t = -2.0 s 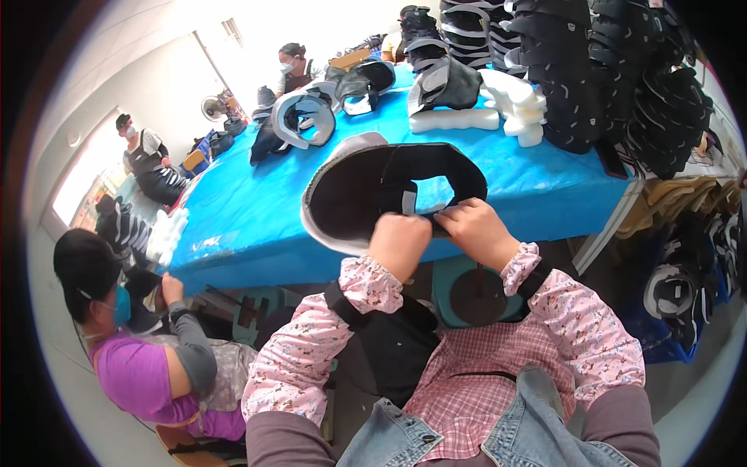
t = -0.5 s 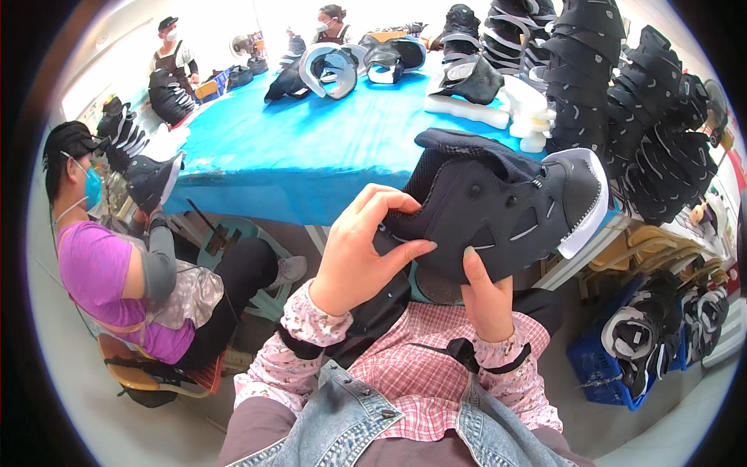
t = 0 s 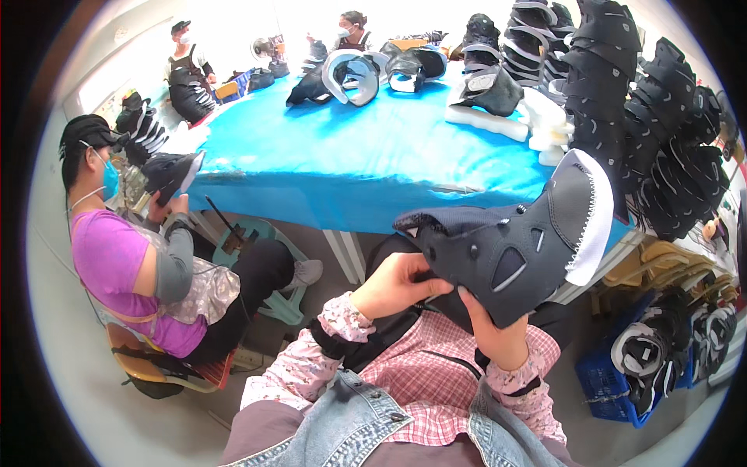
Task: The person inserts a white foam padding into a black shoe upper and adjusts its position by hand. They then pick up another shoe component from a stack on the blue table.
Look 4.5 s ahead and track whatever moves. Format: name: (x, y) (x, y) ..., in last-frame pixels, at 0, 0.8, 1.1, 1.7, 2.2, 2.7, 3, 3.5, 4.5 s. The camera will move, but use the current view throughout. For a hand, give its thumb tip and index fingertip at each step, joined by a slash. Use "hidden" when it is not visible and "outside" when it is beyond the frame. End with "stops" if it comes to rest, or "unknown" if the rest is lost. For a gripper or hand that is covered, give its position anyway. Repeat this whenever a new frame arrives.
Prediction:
black shoe upper with grey markings: (508, 249) (487, 272) (469, 266) (499, 258) (488, 253) (492, 252) (507, 276) (502, 270) (467, 268)
left hand: (448, 286)/(450, 276) (445, 335)/(456, 310) (444, 342)/(453, 310) (426, 284)/(422, 249) (429, 252)/(420, 233) (432, 258)/(430, 233) (427, 255)/(426, 234) (436, 265)/(431, 238) (444, 300)/(441, 271)
right hand: (461, 291)/(465, 271) (463, 345)/(461, 315) (491, 310)/(480, 280) (472, 309)/(474, 287) (470, 288)/(467, 267) (477, 289)/(486, 264) (445, 316)/(453, 293) (446, 314)/(451, 288) (497, 275)/(488, 256)

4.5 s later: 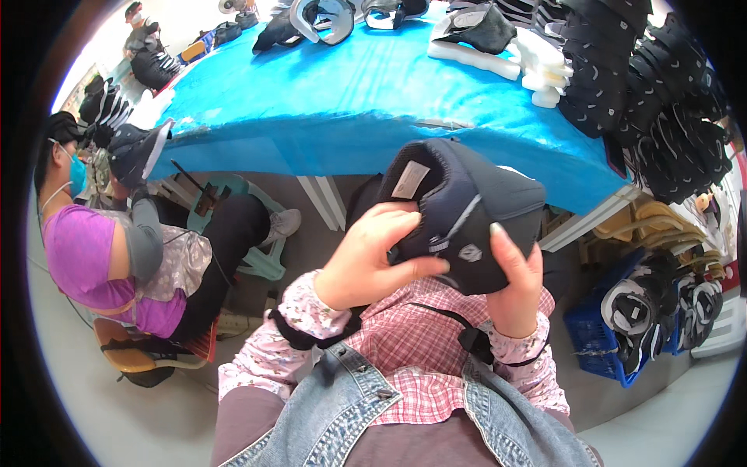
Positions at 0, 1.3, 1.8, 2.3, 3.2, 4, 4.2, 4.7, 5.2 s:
black shoe upper with grey markings: (465, 216) (426, 231) (421, 227) (429, 217) (425, 194) (420, 183) (404, 188) stops
left hand: (438, 253)/(434, 219) (422, 267)/(398, 240) (422, 268)/(437, 231) (433, 241)/(430, 217) (427, 175)/(443, 143) (398, 255)/(409, 212) (375, 221)/(416, 189) (370, 243)/(399, 201) (367, 236)/(395, 198)
right hand: (500, 226)/(488, 202) (470, 254)/(487, 230) (419, 260)/(454, 201) (435, 240)/(473, 196) (458, 193)/(480, 176) (466, 194)/(488, 179) (445, 224)/(482, 181) (459, 237)/(483, 203) (455, 235)/(472, 194)

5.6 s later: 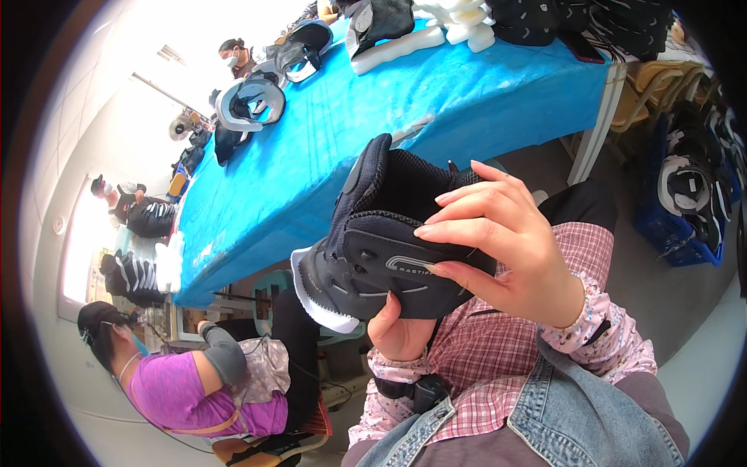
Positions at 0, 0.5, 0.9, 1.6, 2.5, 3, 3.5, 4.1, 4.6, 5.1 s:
black shoe upper with grey markings: (389, 243) (399, 255) (399, 252) (360, 277) (355, 265) (440, 277) (455, 300) (464, 315) (481, 316) (472, 277)
left hand: (383, 301)/(391, 247) (384, 303)/(400, 259) (382, 300)/(397, 256) (405, 328)/(382, 290) (383, 297)/(368, 264) (430, 378)/(434, 339) (451, 289)/(432, 267) (450, 290)/(432, 285) (419, 271)/(414, 279) (438, 263)/(430, 250)
right hand: (445, 260)/(433, 233) (469, 254)/(476, 244) (463, 249)/(470, 240) (439, 305)/(451, 275) (444, 266)/(450, 248) (456, 277)/(476, 271) (438, 241)/(459, 240) (443, 244)/(456, 244) (481, 232)/(463, 254) (445, 263)/(463, 258)

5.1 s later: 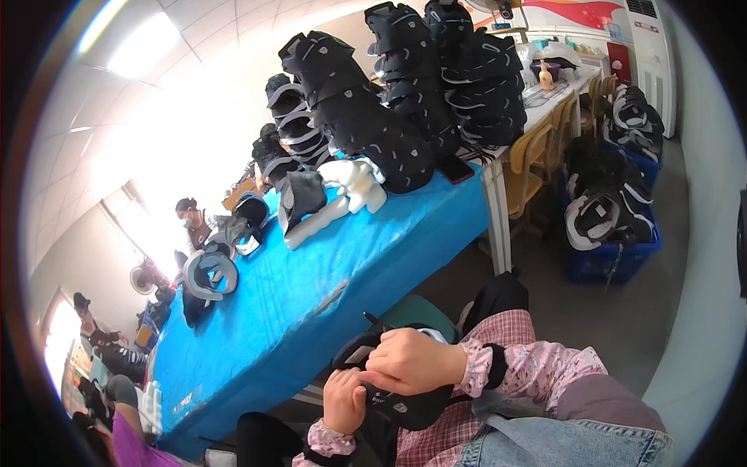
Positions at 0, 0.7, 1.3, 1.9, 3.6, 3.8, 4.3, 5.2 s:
black shoe upper with grey markings: (397, 385) (436, 299) outside outside (488, 34) (491, 38) (493, 39) (485, 35)
left hand: (369, 381)/(365, 376) (432, 311)/(417, 290) (361, 288)/(350, 270) (352, 313)/(336, 285) (349, 313)/(335, 282) (348, 313)/(334, 282) (356, 300)/(341, 271) (365, 300)/(349, 270)
right hand: (366, 377)/(382, 372) (458, 315)/(469, 278) outside outside (494, 27)/(504, 7) (492, 31)/(503, 16) (502, 37)/(517, 25) (417, 230)/(409, 212)

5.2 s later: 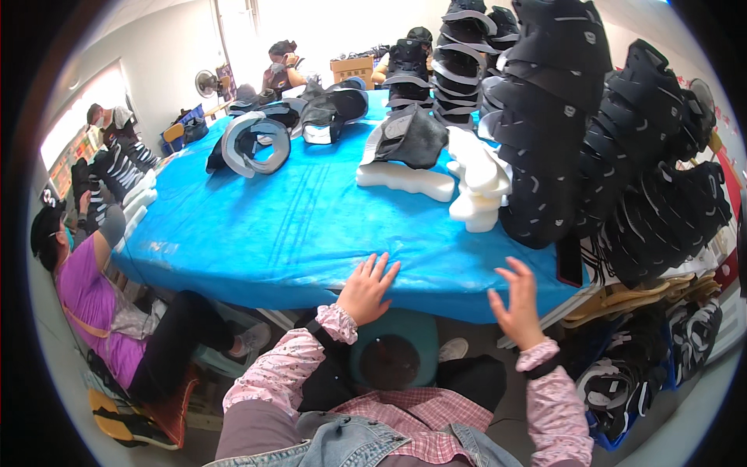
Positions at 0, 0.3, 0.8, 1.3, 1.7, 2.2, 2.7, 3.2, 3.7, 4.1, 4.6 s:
black shoe upper with grey lining: (406, 139) (406, 139) (401, 137) (354, 106) (355, 232) (345, 238) (363, 250) (333, 238) stops
white foam padding: (405, 182) (405, 182) (405, 182) (405, 182) (405, 182) (405, 182) (405, 181) (374, 138) (249, 268) (238, 274) (259, 257)
white foam padding: (405, 174) (405, 174) (405, 174) (405, 174) (405, 174) (405, 174) (408, 174) (382, 134) (251, 255) (401, 155) (418, 204)
left hand: (387, 297)/(395, 259) (344, 284)/(348, 259) (313, 278)/(313, 259) (315, 264)/(286, 225) (344, 294)/(301, 235) (330, 268)/(281, 217) (327, 270)/(314, 234) (290, 294)/(283, 262) (308, 315)/(299, 270) (272, 313)/(273, 266) (278, 310)/(284, 280)
right hand: (492, 292)/(501, 269) (431, 231)/(437, 206) (414, 153)/(440, 107) (352, 144)/(333, 118) (322, 314)/(305, 285) (370, 188)/(372, 184) (427, 176)/(437, 169) (403, 178)/(419, 173) (324, 324)/(317, 279) (419, 250)/(418, 219) (400, 224)/(405, 193)

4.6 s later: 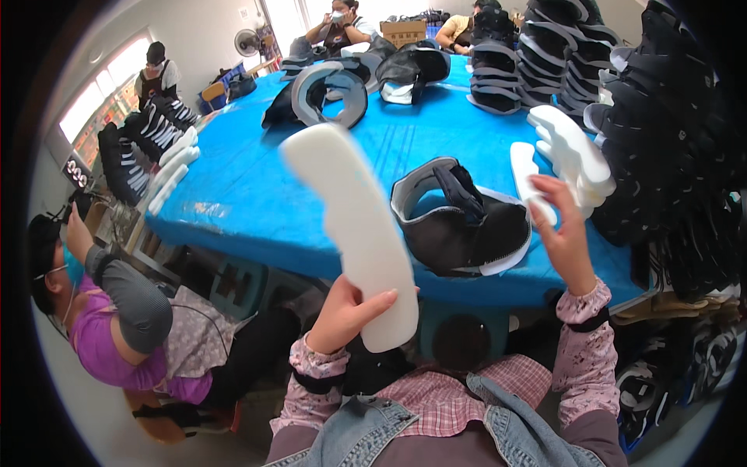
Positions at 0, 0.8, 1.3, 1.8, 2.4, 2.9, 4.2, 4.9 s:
white foam padding: (360, 228) (417, 265) (433, 283) (438, 283) (423, 280) (388, 297) (460, 154) (431, 199)
left hand: (393, 295)/(395, 258) (431, 304)/(358, 219) (439, 310)/(390, 254) (435, 312)/(389, 254) (393, 294)/(366, 254) (357, 309)/(333, 274) (434, 233)/(394, 178) unknown
right hand: (531, 209)/(535, 176) (474, 259)/(469, 226) (467, 291)/(482, 253) (469, 295)/(493, 246) (531, 411)/(519, 372) outside (449, 133)/(455, 153) (451, 202)/(453, 183)

